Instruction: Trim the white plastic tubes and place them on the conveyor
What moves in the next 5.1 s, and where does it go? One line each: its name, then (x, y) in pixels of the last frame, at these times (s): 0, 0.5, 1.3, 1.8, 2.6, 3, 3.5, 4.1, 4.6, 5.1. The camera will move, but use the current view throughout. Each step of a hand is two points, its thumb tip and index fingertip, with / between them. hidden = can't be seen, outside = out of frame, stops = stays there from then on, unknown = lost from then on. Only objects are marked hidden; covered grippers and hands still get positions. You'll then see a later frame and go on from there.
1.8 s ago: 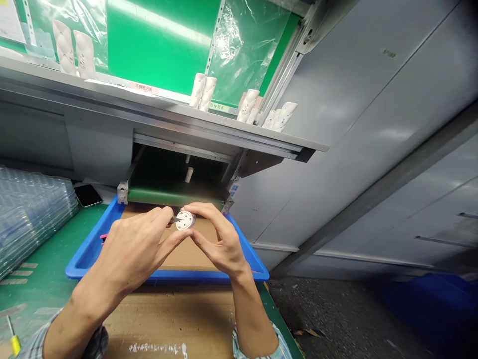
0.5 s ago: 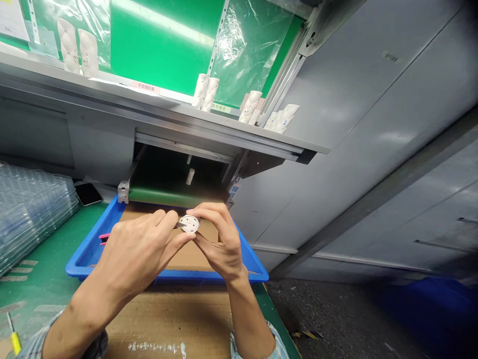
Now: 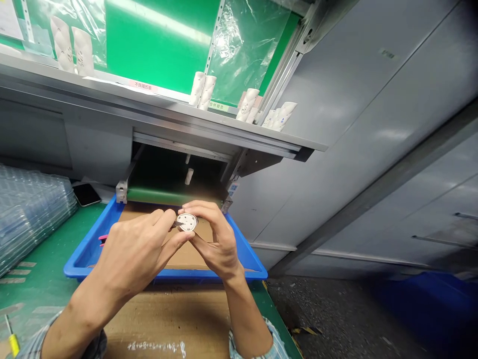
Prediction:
white plastic tube: (187, 222) (185, 219) (187, 224) (190, 223) (190, 218) (193, 218) (197, 213) (191, 214) stops
pink utility knife: (142, 231) (140, 228) (141, 231) (143, 233) (158, 226) (163, 212) (152, 217) (147, 220) stops
left hand: (185, 227)/(164, 234) (183, 224)/(162, 230) (187, 229)/(164, 234) (191, 231)/(166, 238) (188, 229)/(180, 218) (186, 222)/(179, 207) (177, 215)/(156, 227) (176, 219)/(188, 200) (178, 220)/(187, 205) (176, 220)/(186, 205)
right hand: (183, 227)/(185, 213) (188, 229)/(186, 210) (187, 227)/(191, 213) (190, 224)/(198, 217) (185, 228)/(193, 209) (186, 221)/(187, 206) (191, 220)/(194, 203) (190, 221)/(195, 206) (191, 220)/(192, 206) (190, 220)/(191, 206)

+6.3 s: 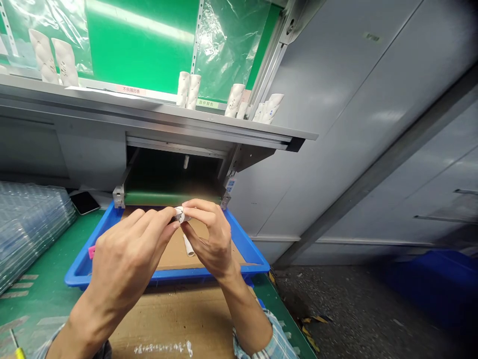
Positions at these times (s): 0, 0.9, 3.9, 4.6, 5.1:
white plastic tube: (188, 244) (188, 244) (203, 243) (181, 229) (196, 230)
pink utility knife: (136, 234) (154, 224) (120, 232) (154, 231) (169, 232)
left hand: (173, 224)/(173, 213) (177, 226)/(177, 212) (136, 229)/(145, 222) (178, 234)/(172, 225) (188, 233)/(174, 237)
right hand: (184, 216)/(183, 211) (180, 226)/(186, 209) (195, 237)/(197, 230) (181, 240)/(177, 219) (202, 239)/(189, 226)

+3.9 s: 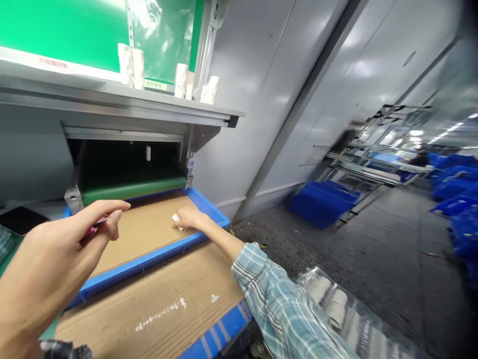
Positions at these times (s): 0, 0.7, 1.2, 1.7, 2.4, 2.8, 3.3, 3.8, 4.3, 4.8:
white plastic tube: (178, 221) (157, 210) (171, 207) (168, 215) stops
pink utility knife: (93, 229) (131, 218) (146, 214) (130, 228) (129, 230) stops
left hand: (111, 220)/(119, 213) (156, 213)/(147, 208) (164, 210)/(152, 218) (167, 219)/(149, 228) (170, 219)/(153, 222) (170, 219)/(151, 223) stops
right hand: (170, 218)/(171, 212) (159, 219)/(151, 201) (178, 213)/(164, 203) (176, 219)/(161, 210) (176, 219)/(161, 211) (175, 220)/(160, 211) (177, 221)/(160, 213) (174, 219)/(159, 210) (175, 220)/(162, 207) (177, 218)/(163, 208)

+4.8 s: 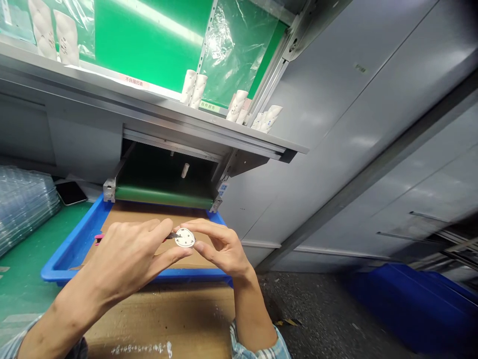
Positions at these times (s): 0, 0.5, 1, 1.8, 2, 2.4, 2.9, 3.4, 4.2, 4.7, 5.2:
pink utility knife: (139, 237) (137, 239) (136, 238) (136, 240) (135, 241) (137, 241) (137, 240) (138, 240) (146, 244) (154, 237) (161, 231)
left hand: (184, 243)/(163, 242) (181, 245)/(164, 242) (180, 246)/(160, 239) (182, 243)/(158, 246) (182, 243)/(158, 248) (180, 242)/(159, 248) (181, 242)/(158, 248) (183, 245)/(159, 248) (183, 244)/(168, 255) (172, 226)/(164, 234) (177, 234)/(174, 228)
right hand: (192, 245)/(180, 228) (188, 248)/(183, 228) (184, 246)/(180, 225) (182, 239)/(189, 228) (183, 238)/(191, 228) (180, 244)/(191, 230) (184, 243)/(193, 227) (183, 243)/(192, 231) (184, 239)/(195, 239) (182, 239)/(195, 222) (176, 238)/(183, 221)

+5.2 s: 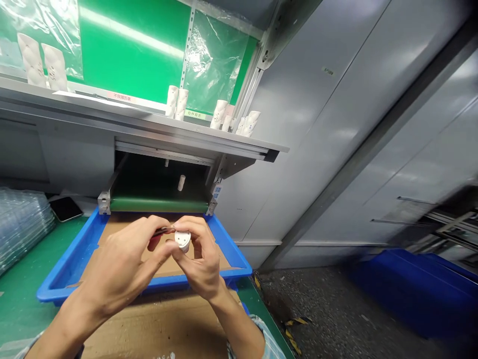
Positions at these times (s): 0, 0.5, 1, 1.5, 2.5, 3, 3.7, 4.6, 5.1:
white plastic tube: (182, 240) (181, 233) (180, 231) (180, 231) (179, 231) (178, 235) (180, 221) (177, 229) (177, 229)
pink utility knife: (154, 238) (131, 236) (139, 238) (135, 239) (137, 240) (130, 242) (157, 260) (133, 238) (133, 240)
left hand: (169, 240)/(167, 234) (161, 233)/(143, 245) (165, 238)/(176, 218) (166, 240)/(174, 222) (164, 238)/(174, 222) (163, 240)/(175, 226) (169, 251)/(187, 246) (175, 237)/(154, 240) (175, 236)/(155, 241)
right hand: (168, 244)/(173, 227) (174, 241)/(178, 224) (175, 238)/(180, 222) (177, 237)/(180, 222) (176, 236)/(180, 223) (177, 237)/(178, 224) (193, 224)/(180, 203) (170, 237)/(167, 218) (173, 236)/(168, 220)

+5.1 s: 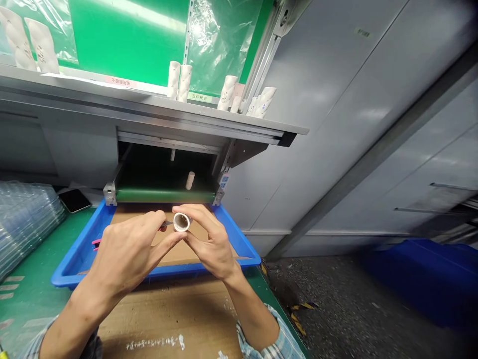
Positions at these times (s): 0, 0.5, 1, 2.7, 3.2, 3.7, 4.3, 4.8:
white plastic tube: (181, 221) (186, 214) (162, 222) hidden hidden hidden hidden hidden
white plastic tube: (190, 181) (190, 181) (192, 188) hidden hidden hidden (187, 216) (180, 220)
pink utility knife: (136, 232) (140, 231) (142, 233) hidden hidden (87, 348) (169, 229) (157, 232)
left hand: (180, 228)/(159, 233) (180, 232)/(171, 222) (163, 226)/(164, 218) unknown
right hand: (177, 228)/(171, 212) (181, 219)/(186, 195) (182, 199)/(190, 181) unknown

